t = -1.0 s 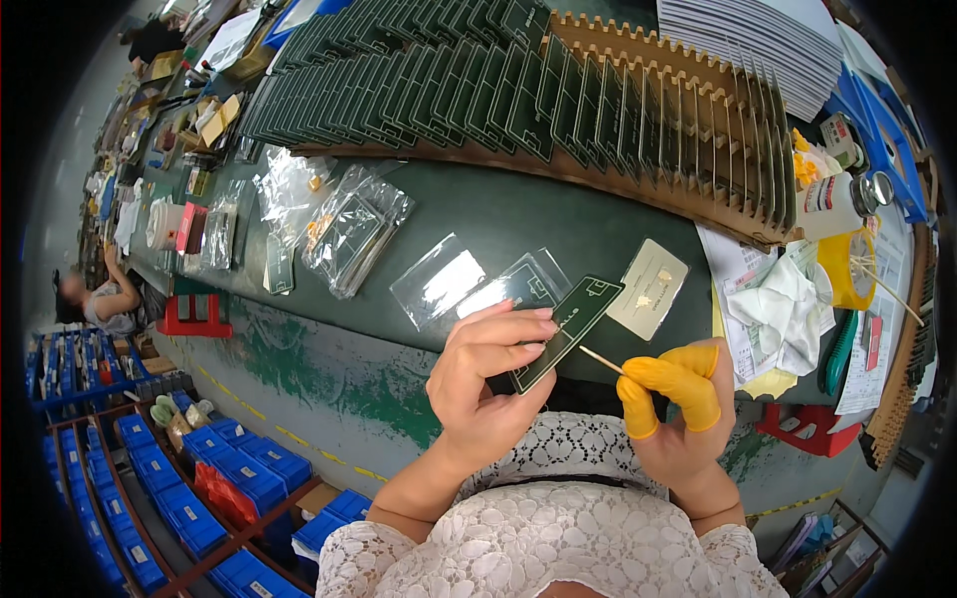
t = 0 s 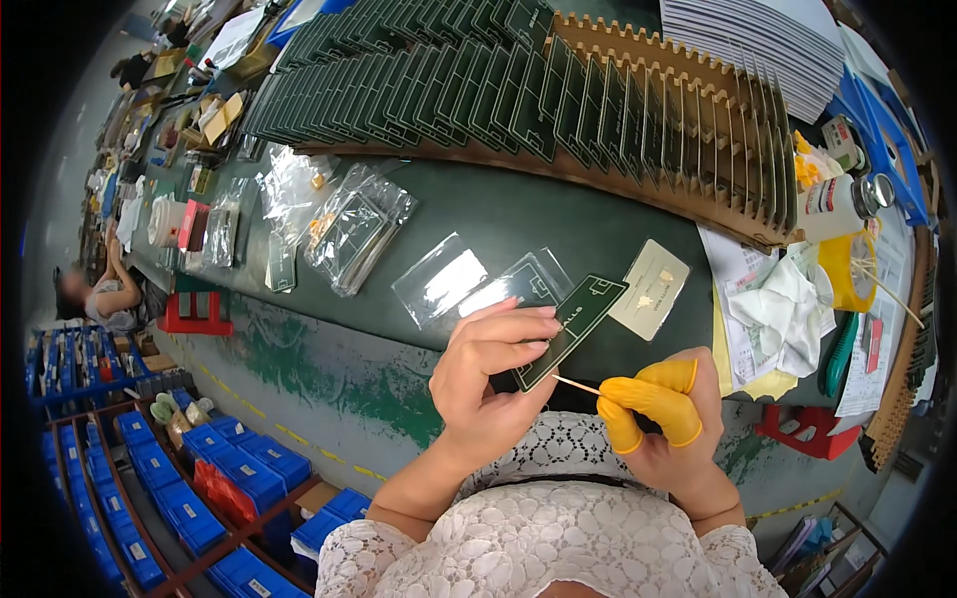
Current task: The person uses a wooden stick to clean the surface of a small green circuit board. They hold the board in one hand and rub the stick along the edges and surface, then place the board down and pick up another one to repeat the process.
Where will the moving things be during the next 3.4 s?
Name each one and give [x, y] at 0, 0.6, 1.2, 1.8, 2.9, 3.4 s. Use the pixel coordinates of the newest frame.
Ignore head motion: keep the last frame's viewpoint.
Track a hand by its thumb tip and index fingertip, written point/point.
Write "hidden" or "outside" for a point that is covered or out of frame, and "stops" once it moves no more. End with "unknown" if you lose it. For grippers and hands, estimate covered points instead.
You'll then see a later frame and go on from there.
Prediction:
green board with cream back: [571, 330] [571, 330] [571, 331] [544, 326] [502, 286] [533, 295]
thin wooden stick: [580, 386] [578, 384] [583, 378] [631, 353] [660, 322] [665, 323]
left hand: [557, 350]/[534, 347] [557, 351]/[534, 348] [557, 350]/[534, 348] [534, 336]/[507, 340] [482, 302]/[475, 254] [516, 303]/[510, 261]
right hand: [591, 411]/[606, 388] [592, 408]/[604, 384] [596, 402]/[609, 379] [634, 376]/[656, 358] [667, 341]/[681, 329] [672, 345]/[689, 326]

